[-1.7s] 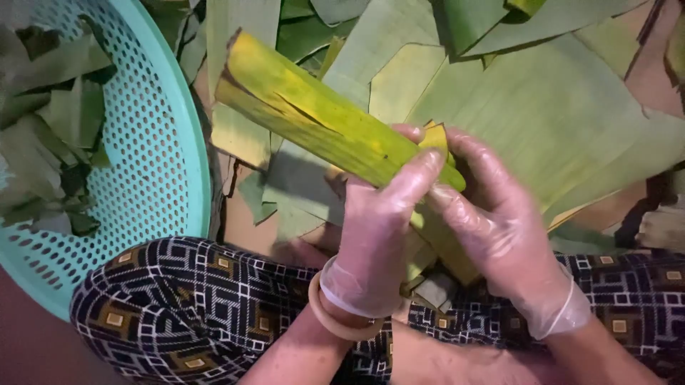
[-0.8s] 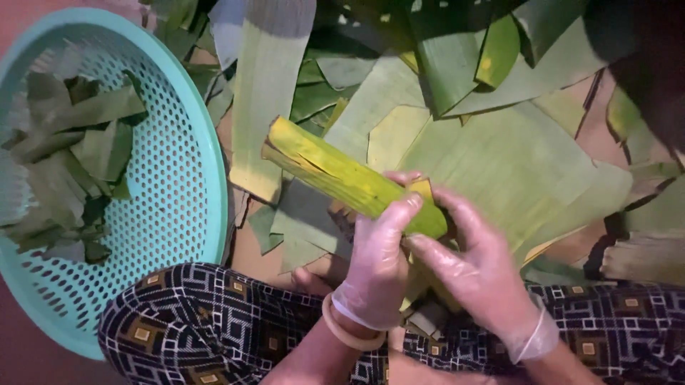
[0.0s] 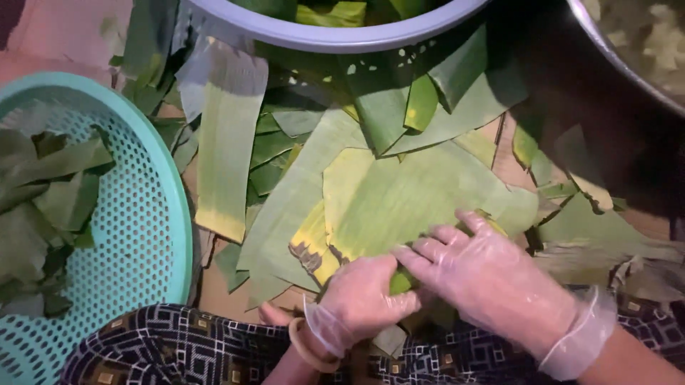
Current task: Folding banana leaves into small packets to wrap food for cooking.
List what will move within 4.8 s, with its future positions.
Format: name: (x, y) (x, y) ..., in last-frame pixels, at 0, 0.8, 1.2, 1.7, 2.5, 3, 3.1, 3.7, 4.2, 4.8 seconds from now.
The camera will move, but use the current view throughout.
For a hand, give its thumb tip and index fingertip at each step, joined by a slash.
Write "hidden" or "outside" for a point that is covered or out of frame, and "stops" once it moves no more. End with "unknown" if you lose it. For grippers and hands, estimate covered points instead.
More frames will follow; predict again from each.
yellow-green banana leaf packet: (412, 276) (377, 241) (354, 219) (361, 236) outside outside outside outside (451, 323) (374, 255)
limp grey-green leaf piece: (599, 262) (599, 262) (599, 262) (599, 262) (673, 258) (648, 383) (628, 380) (589, 344) (563, 320) (563, 320)
left hand: (421, 298)/(397, 275) (384, 240)/(380, 207) (323, 217)/(338, 189) (338, 228)/(342, 190) (615, 242)/(605, 247) outside outside (597, 372)/(596, 365) (333, 300)/(337, 278) (362, 281)/(358, 293)
right hand: (433, 280)/(403, 245) (390, 240)/(383, 210) (357, 243)/(362, 201) (362, 271)/(381, 214) outside outside outside outside (469, 298)/(452, 303) (381, 269)/(383, 237)

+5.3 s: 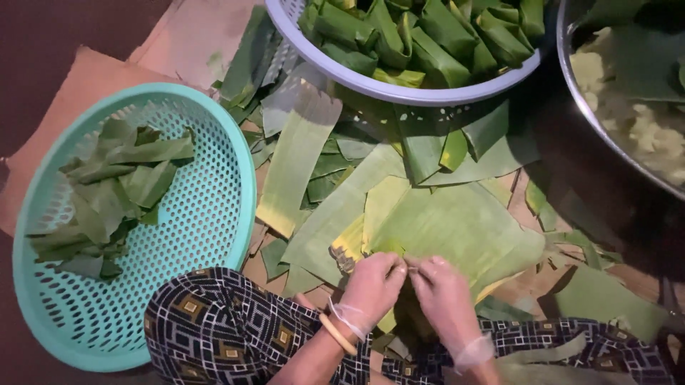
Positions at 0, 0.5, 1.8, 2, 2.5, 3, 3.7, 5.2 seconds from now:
yellow-green banana leaf packet: (398, 262) (428, 294) (400, 269) (402, 270) (365, 108) hidden hidden hidden
lavender plastic basket: (412, 41) (412, 41) (412, 41) (412, 41) (412, 41) (429, 19) outside outside
left hand: (400, 271)/(400, 272) (446, 314)/(424, 251) (392, 273)/(392, 254) (391, 280)/(388, 260) (355, 85)/(345, 67) (310, 94)/(312, 36) (455, 162)/(460, 148) (346, 248)/(340, 235)
right hand: (413, 277)/(406, 261) (449, 282)/(440, 271) (412, 301)/(405, 279) (412, 300)/(419, 309) (451, 236)/(455, 221) (481, 150)/(484, 141) (490, 215)/(485, 195) (433, 267)/(424, 251)

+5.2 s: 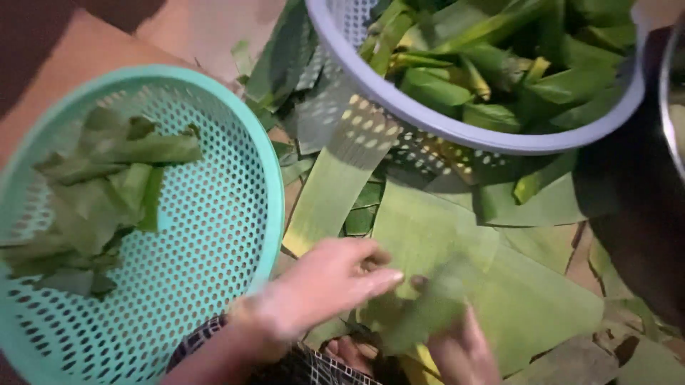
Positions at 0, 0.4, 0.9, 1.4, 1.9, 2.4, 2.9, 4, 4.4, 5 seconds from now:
small rolled leaf parcel: (430, 305) (441, 274) (487, 338) hidden hidden hidden hidden hidden hidden hidden
green banana leaf wrapper: (423, 235) (423, 235) (423, 298) (418, 283) (429, 298) (463, 306) (432, 280) (498, 374) (502, 364) (460, 275)
left hand: (383, 279)/(371, 257) (413, 270)/(408, 268) (490, 335)/(468, 274) (463, 328)/(466, 313) (472, 312)/(474, 290) (552, 364)/(551, 324) (470, 272)/(465, 273) (471, 371)/(481, 333) (501, 369)/(493, 332) (393, 260)/(418, 221)
right hand: (457, 300)/(445, 277) (453, 303)/(457, 269) (473, 348)/(509, 305) outside (459, 383)/(466, 316) outside/(482, 346) (490, 380)/(499, 348) (513, 367)/(507, 335) (530, 368)/(510, 319) (441, 266)/(455, 234)

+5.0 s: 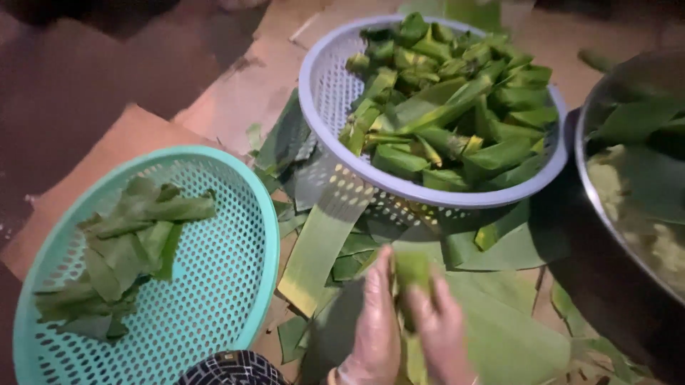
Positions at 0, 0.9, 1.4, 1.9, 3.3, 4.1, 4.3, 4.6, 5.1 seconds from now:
green banana leaf wrapper: (412, 278) (418, 150) (481, 153) stops
long dark green banana leaf packet: (444, 110) (444, 110) (451, 92) (428, 14) (452, 311) (409, 326) (404, 327) (413, 326) (428, 310)
left hand: (363, 275)/(389, 248) (365, 252)/(369, 231) (441, 120)/(411, 72) (430, 46)/(429, 30) (526, 341)/(500, 296) (456, 343)/(468, 328) (442, 336)/(431, 314) (465, 345)/(440, 307) (470, 325)/(449, 293)
right hand: (414, 290)/(426, 262) (389, 224)/(406, 175) unknown

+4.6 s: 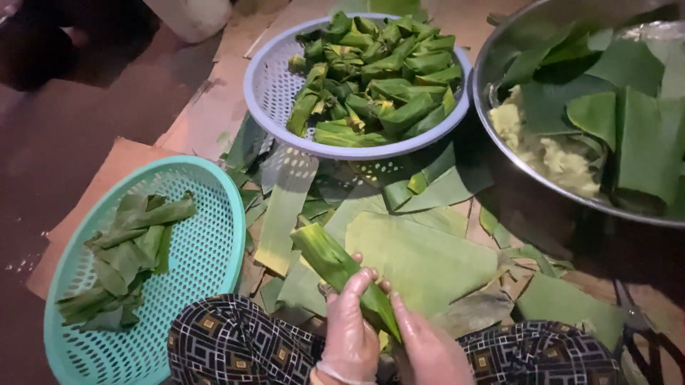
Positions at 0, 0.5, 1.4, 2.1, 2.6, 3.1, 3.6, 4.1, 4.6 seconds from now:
long dark green banana leaf packet: (348, 278) (357, 263) (353, 229) (357, 252) (334, 188) (350, 135) (351, 137) (356, 125) (356, 125)
large grey-green banana leaf sheet: (246, 144) (246, 144) (246, 144) (246, 144) (246, 144) (246, 144) (238, 150) (273, 186) (384, 242)
long pale leaf strip with yellow end: (286, 212) (286, 212) (286, 212) (286, 212) (286, 212) (286, 212) (286, 212) (281, 254) (316, 246)
left hand: (372, 276)/(360, 257) (376, 262)/(365, 244) (371, 248)/(366, 235) (355, 251)/(365, 235) (298, 222)/(307, 206) (287, 207)/(304, 198) (243, 171)/(244, 170) (278, 214)/(274, 199) (361, 293)/(369, 269)
right hand: (406, 348)/(398, 296) (407, 343)/(400, 313) (373, 289)/(382, 256) (382, 245)/(363, 223) (333, 205)/(336, 165) (339, 147)/(341, 127) (345, 157)/(346, 130) (299, 224)/(296, 210) (467, 253)/(470, 241)

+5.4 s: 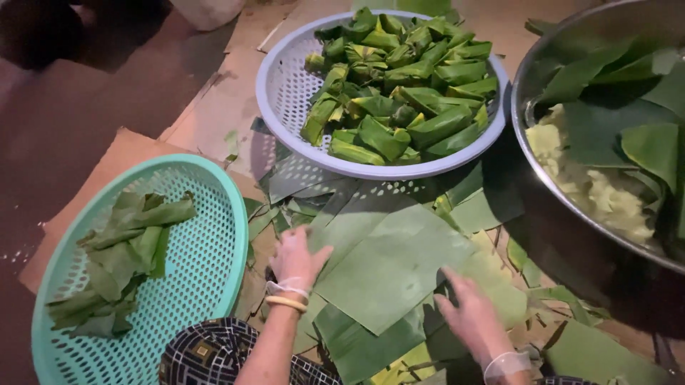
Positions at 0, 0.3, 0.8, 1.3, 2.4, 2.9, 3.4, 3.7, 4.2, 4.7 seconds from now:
turquoise plastic basket: (139, 276) (139, 276) (139, 276) (139, 276) (115, 304) (108, 317) (106, 301) stops
large grey-green banana leaf sheet: (391, 265) (396, 258) (459, 295) (417, 269) (352, 250) (352, 250) (352, 250) (352, 250) (417, 282) (420, 283)
small rolled dull green leaf parcel: hidden hidden hidden hidden hidden hidden (164, 330) (105, 330) (384, 282) (361, 294)
left hand: (330, 251)/(311, 232) (378, 287)/(374, 262) (352, 319)/(349, 294) (315, 326)/(292, 291) (191, 355)/(205, 338) (217, 330)/(226, 319) (169, 322)/(140, 319) (111, 337)/(102, 309) (341, 300)/(329, 275) (351, 295)/(354, 286)
right hand: (439, 302)/(445, 270) (451, 289)/(466, 253) (563, 281)/(566, 247) (479, 284)/(465, 274) (453, 253)/(455, 235) unknown

